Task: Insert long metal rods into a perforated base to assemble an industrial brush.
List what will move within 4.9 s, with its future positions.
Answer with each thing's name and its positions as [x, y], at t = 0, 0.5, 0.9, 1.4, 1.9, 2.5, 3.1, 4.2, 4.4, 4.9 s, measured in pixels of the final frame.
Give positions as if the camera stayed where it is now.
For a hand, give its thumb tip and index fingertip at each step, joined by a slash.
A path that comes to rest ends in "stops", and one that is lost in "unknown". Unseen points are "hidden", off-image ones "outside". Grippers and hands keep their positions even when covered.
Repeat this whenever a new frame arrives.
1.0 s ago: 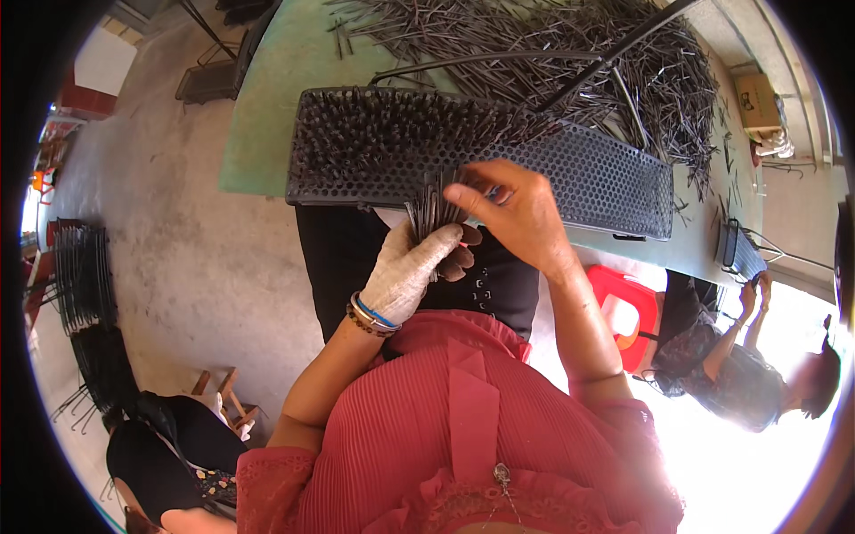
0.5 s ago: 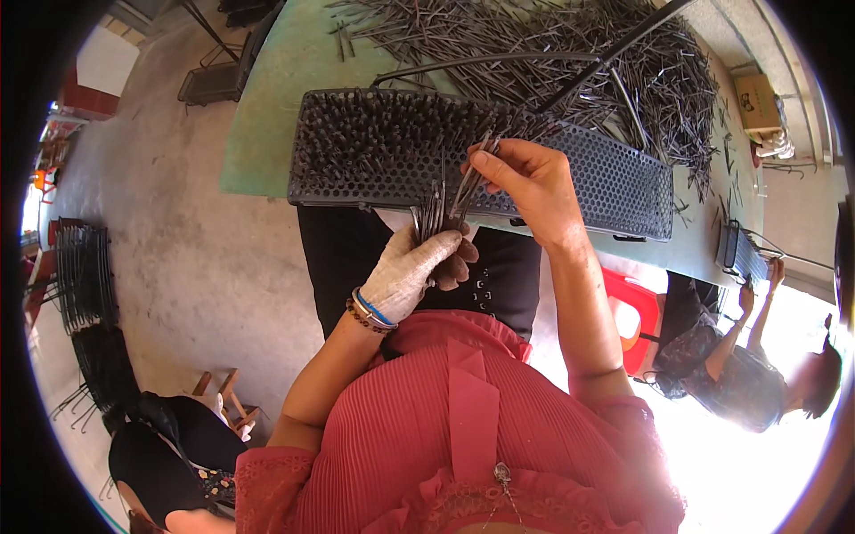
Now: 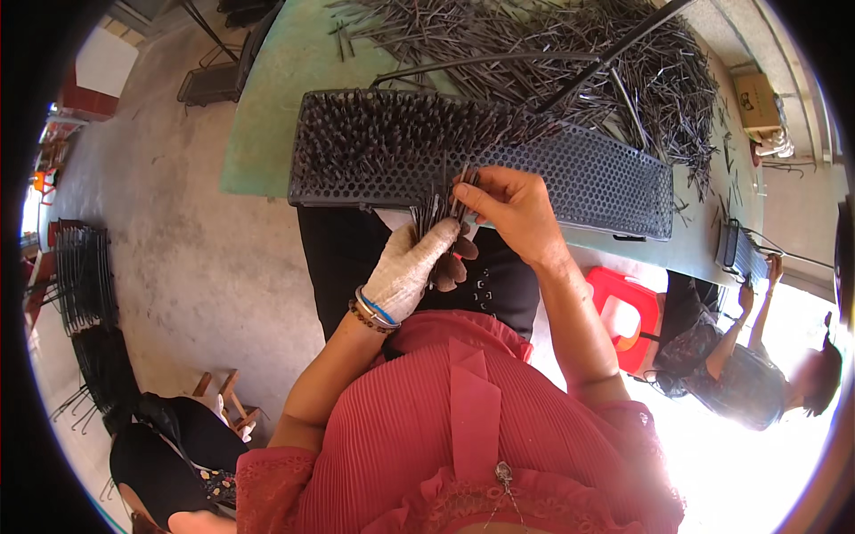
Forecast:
bundle of thin dark metal rods: [434, 224] [450, 239] [461, 234] [464, 225] [462, 221] [461, 224] [461, 222] [485, 238] [495, 229] [493, 223]
thin dark metal rod: [460, 190] [478, 188] [556, 158] [523, 120] [512, 122] [512, 119] [496, 126] hidden hidden hidden
thin dark metal rod: hidden hidden hidden hidden hidden hidden hidden [518, 223] [531, 208] [561, 123]
left hand: [449, 220]/[464, 235] [467, 246]/[474, 256] [476, 240]/[482, 249] [482, 236]/[491, 238] [480, 235]/[484, 233] [480, 237]/[483, 238] [480, 232]/[487, 233] [509, 255]/[504, 251] [518, 245]/[513, 244] [514, 233]/[512, 241]
right hand: [459, 192]/[457, 187] [485, 188]/[472, 184] [562, 158]/[561, 141] [514, 131]/[533, 101] [507, 128]/[523, 108] [505, 126]/[520, 106] [498, 136]/[510, 122] [527, 210]/[511, 207] [550, 190]/[534, 185] [575, 128]/[579, 112]

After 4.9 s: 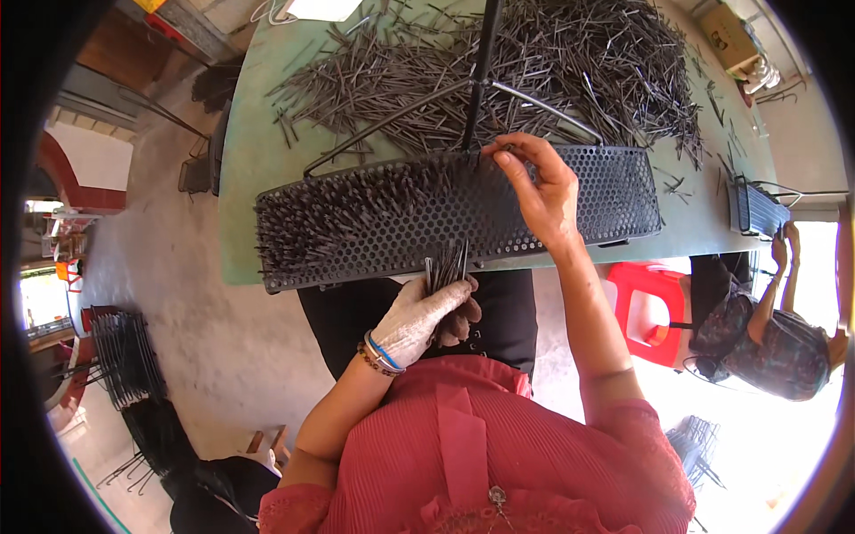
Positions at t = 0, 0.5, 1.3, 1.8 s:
right hand: [501, 156]/[501, 136] [497, 160]/[495, 144] [483, 164]/[476, 146] [488, 167]/[486, 147]

